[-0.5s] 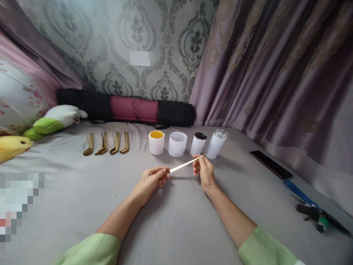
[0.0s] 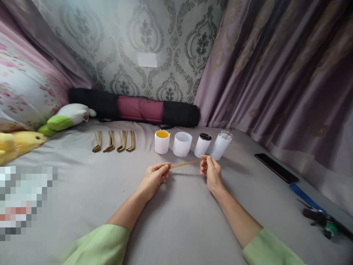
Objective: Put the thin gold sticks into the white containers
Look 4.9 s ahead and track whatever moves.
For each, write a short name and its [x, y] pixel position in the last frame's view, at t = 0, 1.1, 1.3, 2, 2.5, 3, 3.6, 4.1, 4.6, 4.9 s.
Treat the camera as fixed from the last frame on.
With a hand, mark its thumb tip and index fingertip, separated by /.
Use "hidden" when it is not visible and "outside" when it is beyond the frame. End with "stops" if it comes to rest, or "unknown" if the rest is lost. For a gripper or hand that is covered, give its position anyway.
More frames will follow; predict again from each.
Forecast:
thin gold stick: [186, 163] [186, 164] [195, 161] [238, 146] [255, 130] [251, 127] [243, 126] [235, 132] [231, 134] [230, 134]
left hand: [171, 165]/[172, 164] [165, 165]/[167, 165] [164, 165]/[166, 164] [160, 165]/[162, 161] stops
right hand: [208, 156]/[203, 157] [209, 155]/[206, 156] [219, 152]/[215, 154] [270, 138]/[265, 140] [290, 122]/[282, 124] [283, 112]/[276, 116] [262, 112]/[254, 115] [245, 119]/[240, 122] [237, 125]/[233, 128] [236, 127]/[232, 130]

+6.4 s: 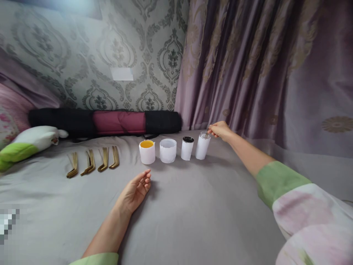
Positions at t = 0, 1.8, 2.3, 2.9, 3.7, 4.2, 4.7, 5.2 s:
left hand: [147, 174]/[149, 170] [144, 172]/[146, 170] [144, 172]/[146, 170] [144, 171]/[146, 170] [135, 162]/[133, 164] [116, 160]/[117, 159] stops
right hand: [209, 127]/[208, 130] [216, 123]/[212, 126] [200, 132]/[198, 136] [171, 160]/[170, 167] [171, 165]/[169, 170] stops

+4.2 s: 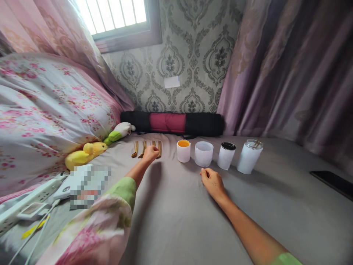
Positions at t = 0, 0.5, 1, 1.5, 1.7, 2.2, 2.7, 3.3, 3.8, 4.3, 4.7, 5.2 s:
left hand: [159, 153]/[159, 152] [159, 152]/[160, 153] [160, 154]/[161, 153] [160, 156]/[161, 154] [160, 156]/[161, 154] [160, 155]/[161, 154] [160, 155]/[161, 155] [161, 154]/[161, 154] [161, 154]/[160, 154] [164, 150]/[162, 151] [166, 150]/[165, 152] [168, 154]/[169, 153]

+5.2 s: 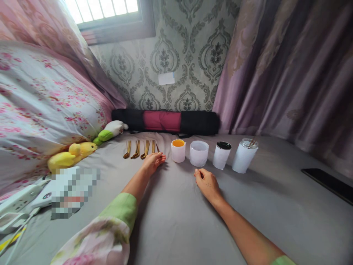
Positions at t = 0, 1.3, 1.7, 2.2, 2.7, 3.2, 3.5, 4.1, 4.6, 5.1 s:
thin gold stick: [158, 148] [164, 152] [168, 147] [178, 146] [190, 149] [200, 160] [204, 164] [204, 168] stops
left hand: [162, 154]/[163, 153] [173, 165]/[174, 161] [175, 169]/[177, 163] [177, 170]/[181, 166] [179, 173]/[183, 167] [180, 176]/[187, 170] [181, 177]/[186, 173] [182, 178]/[186, 173] [182, 176]/[185, 173] [183, 172]/[186, 171]
right hand: [197, 170]/[195, 176] [196, 170]/[194, 177] [197, 171]/[194, 176] [197, 171]/[194, 173] [197, 170]/[193, 171] [193, 174]/[191, 169] [191, 173]/[190, 169] [193, 171]/[191, 171] [195, 170]/[192, 171] [197, 169]/[196, 170]

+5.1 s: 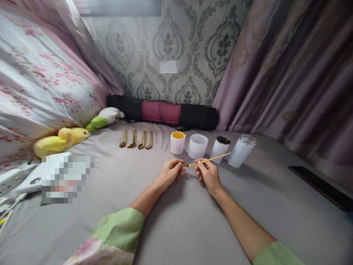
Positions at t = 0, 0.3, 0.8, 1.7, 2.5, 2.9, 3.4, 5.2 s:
thin gold stick: [207, 160] [208, 160] [209, 161] [202, 162] [199, 163] [198, 162] [205, 163] [285, 130]
left hand: [184, 163]/[186, 163] [186, 162]/[188, 165] [187, 167]/[190, 168] [185, 167]/[187, 168] [183, 166]/[184, 166] [182, 165]/[183, 165] [179, 164]/[181, 164] [176, 164]/[178, 161]
right hand: [198, 161]/[196, 162] [199, 161]/[196, 162] [198, 163]/[195, 164] [207, 159]/[203, 160] [220, 156]/[214, 158] [220, 155]/[216, 157] [230, 154]/[225, 156] [328, 113]/[312, 118]

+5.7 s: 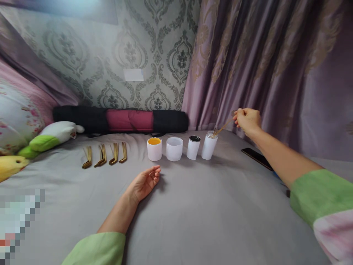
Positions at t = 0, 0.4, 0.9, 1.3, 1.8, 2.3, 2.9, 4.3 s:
thin gold stick: [226, 124] [220, 129] [216, 133] [216, 134] [215, 133] [215, 134] [214, 134] hidden
right hand: [237, 110]/[233, 114] [226, 116]/[224, 120] [220, 125]/[217, 127] [220, 127]/[217, 129] [219, 128]/[217, 129] [218, 129]/[218, 131] [217, 128]/[216, 130] [215, 132]/[212, 135]

